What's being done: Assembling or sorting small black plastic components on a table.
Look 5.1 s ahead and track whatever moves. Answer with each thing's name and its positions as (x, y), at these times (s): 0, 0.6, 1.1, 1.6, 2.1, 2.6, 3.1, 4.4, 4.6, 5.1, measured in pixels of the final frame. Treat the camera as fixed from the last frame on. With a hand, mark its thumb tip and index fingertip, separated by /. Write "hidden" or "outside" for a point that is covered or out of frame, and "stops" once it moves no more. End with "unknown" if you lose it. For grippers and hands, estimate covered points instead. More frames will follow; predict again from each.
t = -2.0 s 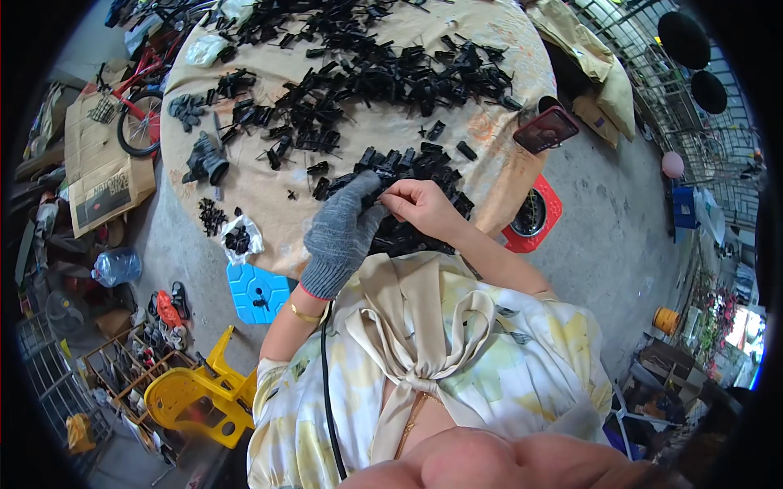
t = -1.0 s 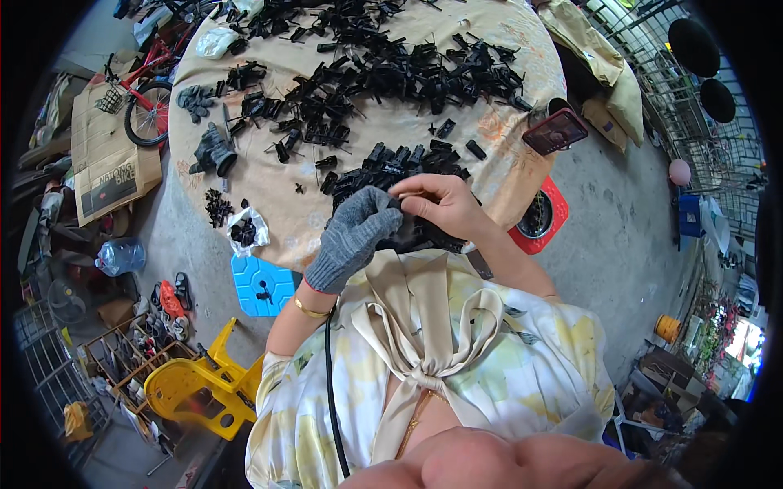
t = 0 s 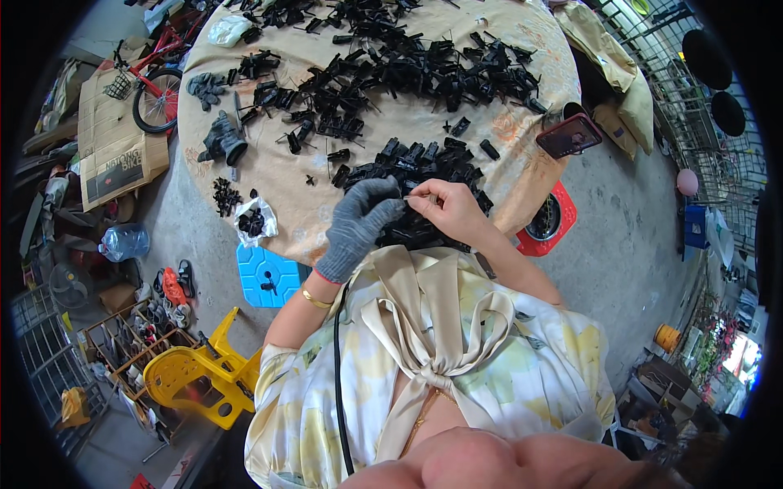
small metal trimming blade: (409, 198) (408, 200) (417, 203) (400, 203) (425, 186) (410, 196) (414, 195) (407, 208) (405, 209) (400, 207)
black plastic molded part: (339, 155) (339, 155) (331, 146) (390, 189) (408, 194) (398, 194) (395, 181) (396, 205) (393, 207) (388, 205)
left hand: (394, 207)/(390, 189) (401, 207)/(394, 184) (330, 159)/(334, 143) (397, 188)/(395, 157) (414, 210)/(404, 161) (402, 204)/(397, 182) (377, 192)/(373, 157) (406, 217)/(401, 188) (405, 218)/(400, 191) (396, 217)/(391, 191)
right hand: (415, 200)/(413, 200) (410, 200)/(410, 204) (423, 202)/(421, 199) (401, 211)/(402, 198) (409, 195)/(415, 194) (410, 197)/(409, 201) (408, 208)/(407, 197) (412, 208)/(406, 212) (409, 212)/(405, 218) (404, 209)/(396, 215)

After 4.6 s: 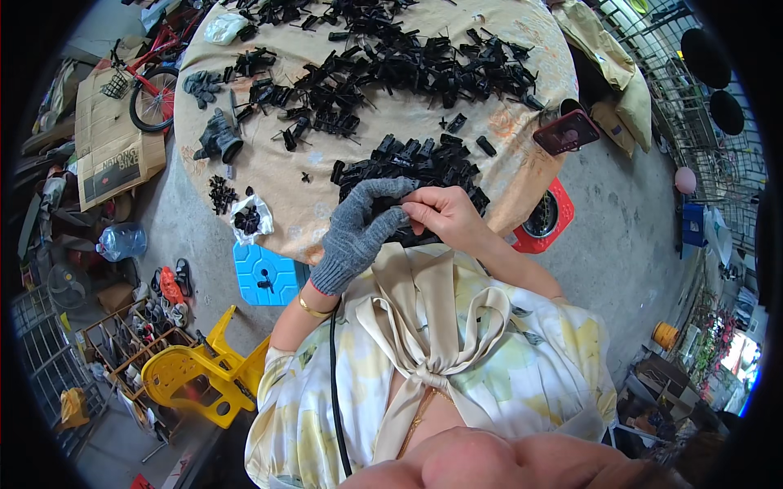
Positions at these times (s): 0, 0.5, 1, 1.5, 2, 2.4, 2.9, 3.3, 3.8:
small metal trimming blade: (400, 205) (396, 203) (407, 193) (409, 202) (402, 206) (410, 190) (394, 198) (395, 202) (401, 202)
black plastic molded part: (290, 139) (290, 139) (290, 139) (286, 138) (394, 195) (389, 199) (379, 198) (380, 200) (384, 207)
left hand: (400, 215)/(395, 188) (392, 214)/(386, 187) (402, 215)/(397, 178) (288, 142)/(278, 135) (387, 206)/(396, 196) (407, 221)/(391, 168) (393, 210)/(383, 176) (394, 213)/(386, 181) (392, 214)/(386, 189)
right hand: (404, 209)/(400, 214) (399, 206)/(392, 211) (413, 194)/(407, 194) (414, 203)/(412, 199) (403, 212)/(402, 199) (398, 202)/(403, 195) (399, 201)/(394, 200) stops

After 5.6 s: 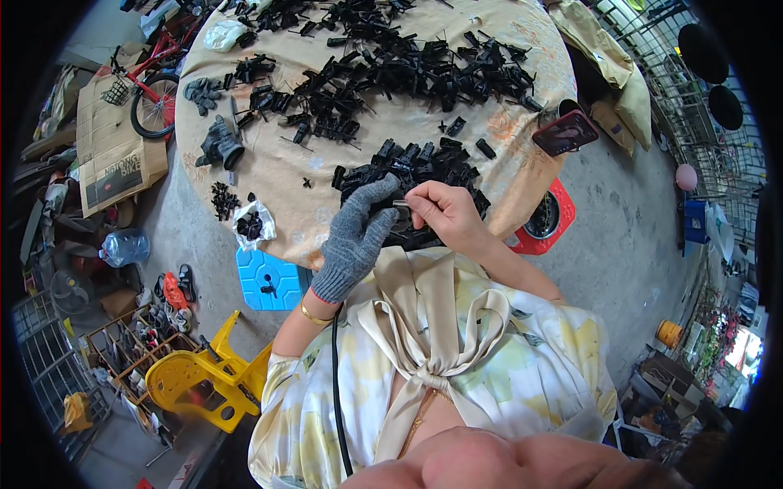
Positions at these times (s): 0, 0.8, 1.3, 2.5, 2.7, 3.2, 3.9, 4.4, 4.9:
small metal trimming blade: (401, 203) (423, 189) (413, 203) (406, 189) (410, 189) (408, 192) (433, 185) (420, 189) (402, 202)
black plastic molded part: (387, 203) (411, 197) hidden hidden hidden hidden hidden hidden hidden
black plastic molded part: (322, 127) (322, 127) (313, 119) (404, 186) (406, 187) (402, 199) (428, 204) (411, 199) (389, 203)
left hand: (388, 217)/(385, 190) (406, 208)/(407, 180) (312, 140)/(302, 119) (404, 199)/(398, 168) (408, 199)/(402, 169) (401, 205)/(396, 186) (396, 223)/(388, 183) (406, 213)/(400, 206) (400, 212)/(391, 185)
right hand: (409, 202)/(405, 204) (426, 194)/(422, 193) (418, 208)/(416, 202) (411, 188)/(406, 193) (417, 190)/(410, 195) (406, 197)/(401, 203) (424, 194)/(420, 184) (412, 198)/(407, 190) (411, 202)/(407, 205)

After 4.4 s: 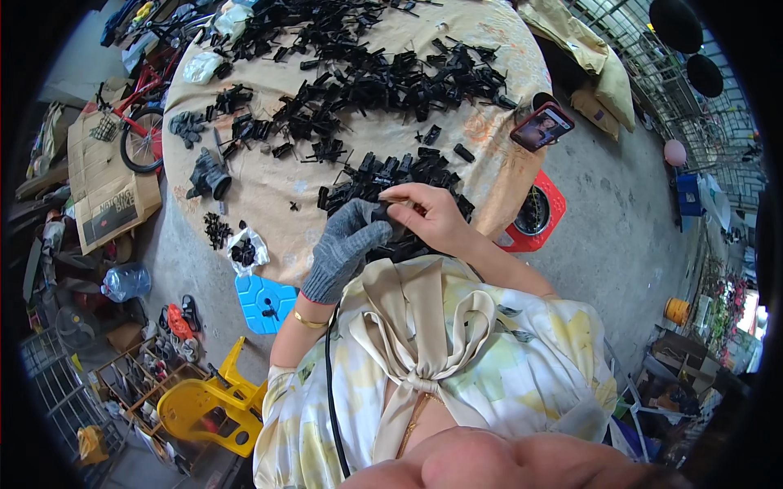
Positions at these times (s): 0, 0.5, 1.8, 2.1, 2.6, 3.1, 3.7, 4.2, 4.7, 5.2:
small metal trimming blade: (398, 202) (382, 216) hidden hidden hidden hidden hidden hidden hidden hidden
black plastic molded part: (382, 214) (364, 219) stops
left hand: (386, 227)/(380, 221) (381, 226)/(370, 201) (363, 230)/(360, 214) (361, 228)/(358, 212) unknown
right hand: (390, 212)/(384, 204) (390, 216)/(387, 219) (560, 125)/(569, 117) (561, 130)/(572, 118) (561, 127)/(572, 120) (562, 125)/(572, 122) (511, 161)/(517, 162) (520, 142)/(515, 138) (535, 142)/(530, 135) (523, 144)/(518, 141)

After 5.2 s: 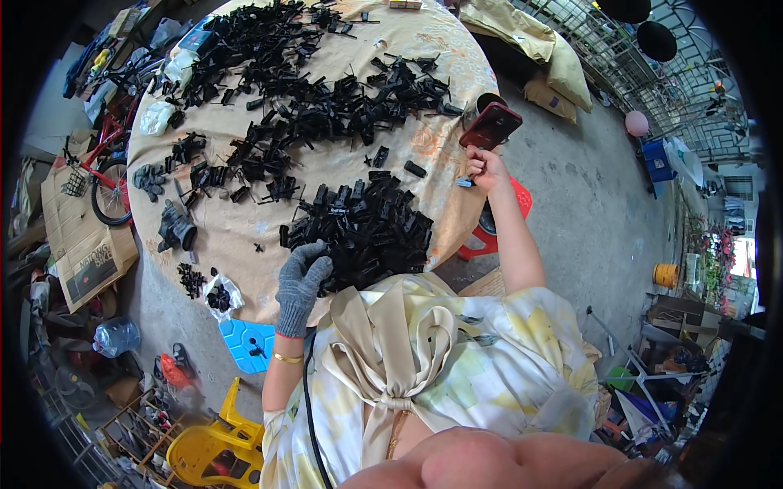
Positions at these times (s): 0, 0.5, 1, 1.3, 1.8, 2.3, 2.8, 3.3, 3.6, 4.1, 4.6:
small metal trimming blade: hidden hidden hidden hidden hidden hidden (444, 194) (381, 158) (329, 171) (310, 185) hidden
black plastic molded part: (317, 258) (316, 258) (317, 258) (316, 259) (317, 258) (316, 258) (315, 249) (332, 251) (334, 255) hidden hidden
black plastic molded part: hidden hidden hidden hidden hidden hidden hidden (308, 208) (308, 208) (309, 201) (320, 232)
left hand: (324, 261)/(320, 247) (323, 261)/(319, 248) (325, 261)/(321, 249) (323, 262)/(320, 249) (323, 261)/(320, 251) (322, 261)/(320, 250) (320, 254)/(313, 232) (337, 259)/(333, 240) (340, 264)/(332, 236) (315, 257)/(288, 236) (319, 244)/(298, 219)
right hand: (473, 148)/(468, 146) (503, 135)/(492, 124) (472, 163)/(476, 150) (470, 180)/(465, 147) (477, 168)/(467, 141) (507, 156)/(496, 119) (442, 201)/(440, 183) (382, 163)/(383, 157) (333, 173)/(331, 167) (309, 193)/(317, 187) (320, 234)/(333, 240)

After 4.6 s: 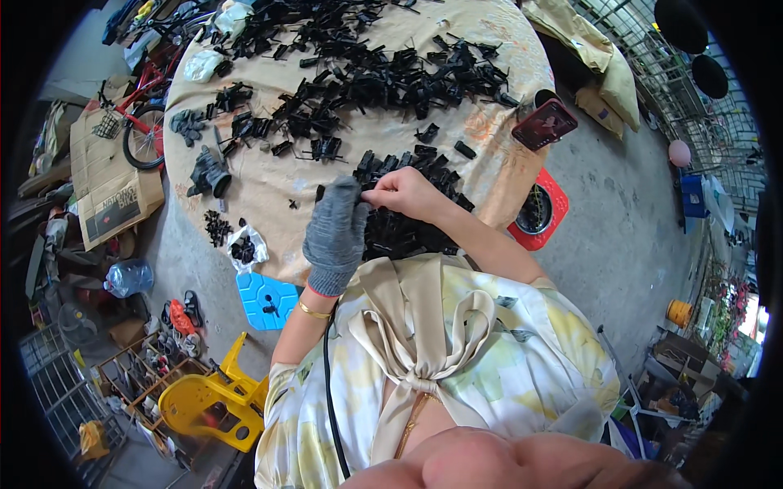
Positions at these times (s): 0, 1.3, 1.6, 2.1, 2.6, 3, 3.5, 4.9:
small metal trimming blade: hidden (366, 215) (372, 220) (403, 201) (383, 205) (374, 220) (391, 214) (379, 216)
black plastic molded part: (363, 196) (351, 222) (359, 223) (369, 227) (372, 219) (360, 224) hidden hidden
black plastic molded part: (325, 148) (325, 148) (325, 148) (325, 148) (325, 148) (325, 148) (325, 148) (363, 195)
left hand: (360, 208)/(343, 179) (366, 228)/(356, 208) (374, 229)/(361, 203) (363, 248)/(354, 205) (371, 229)/(371, 225) (370, 231)/(362, 210) (371, 215)/(366, 195) (356, 223)/(357, 164)
right hand: (362, 198)/(374, 207) (368, 220)/(368, 224) (377, 219)/(373, 225) (392, 214)/(392, 202) (379, 210)/(377, 207) (378, 221)/(379, 222) (395, 213)/(397, 213) (384, 207)/(379, 214)

